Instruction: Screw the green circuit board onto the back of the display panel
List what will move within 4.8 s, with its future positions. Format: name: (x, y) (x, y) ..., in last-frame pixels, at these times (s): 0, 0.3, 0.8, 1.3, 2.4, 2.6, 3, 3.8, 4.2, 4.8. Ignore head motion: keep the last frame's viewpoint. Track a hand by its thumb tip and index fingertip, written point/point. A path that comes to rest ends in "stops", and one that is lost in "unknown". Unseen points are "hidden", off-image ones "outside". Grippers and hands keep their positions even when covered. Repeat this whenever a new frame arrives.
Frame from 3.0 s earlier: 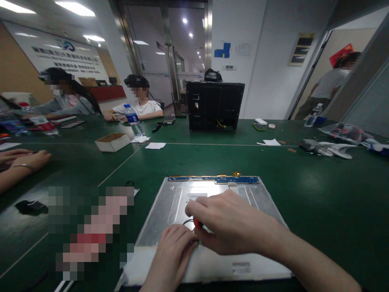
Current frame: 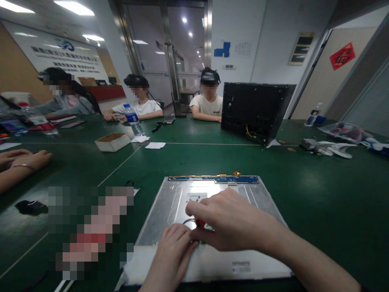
orange and black screwdriver: (199, 224) (197, 224) (197, 224) (198, 222) (202, 216) (205, 212) (201, 218) (200, 224) (199, 221) (202, 218)
right hand: (153, 234)/(153, 224) (152, 231)/(150, 225) (149, 233)/(149, 224) (150, 231)/(149, 220) (154, 223)/(152, 214) (156, 218)/(153, 210) (154, 224)/(152, 218) (153, 233)/(151, 223) (154, 226)/(151, 218) (156, 224)/(153, 217)

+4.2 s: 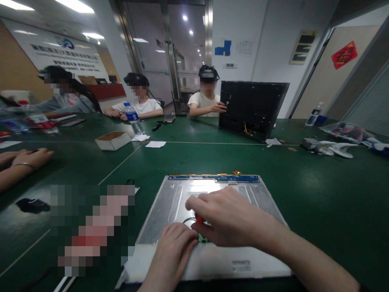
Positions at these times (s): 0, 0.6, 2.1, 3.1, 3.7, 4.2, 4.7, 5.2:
orange and black screwdriver: (199, 221) (202, 217) (200, 220) (246, 179) (259, 188) (260, 186) (258, 189) (258, 160)
left hand: (150, 239)/(153, 241) (151, 242)/(152, 243) (149, 241)/(153, 243) (142, 215)/(145, 213) (151, 197)/(153, 202) (183, 204)/(187, 206) (187, 211)/(189, 211) (186, 209)/(189, 210)
right hand: (154, 225)/(151, 217) (156, 223)/(153, 216) (152, 228)/(152, 220) (195, 184)/(203, 182) (205, 189)/(208, 188) (206, 188)/(208, 187) (204, 191)/(205, 190) (206, 166)/(211, 167)

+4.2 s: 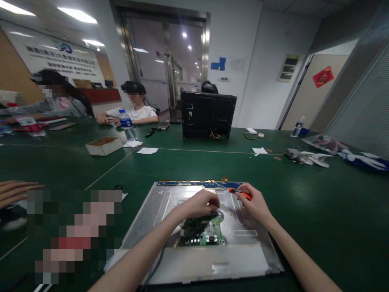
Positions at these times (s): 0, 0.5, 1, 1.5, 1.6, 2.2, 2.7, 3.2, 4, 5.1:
orange and black screwdriver: (238, 192) (235, 195) (233, 169) (234, 182) (234, 186) (228, 194) (227, 194) (225, 196) stops
left hand: (169, 210)/(173, 212) (173, 217)/(175, 218) (172, 215)/(175, 216) (174, 217)/(175, 217) (174, 217)/(175, 217) (170, 217)/(176, 218) stops
right hand: (191, 194)/(193, 193) (189, 197)/(191, 196) (190, 173)/(195, 174) (197, 173)/(193, 174) (195, 174)/(193, 173) (183, 191)/(183, 179) (184, 190)/(184, 179) (179, 195)/(182, 181) (180, 197)/(180, 176) (180, 196)/(182, 177)

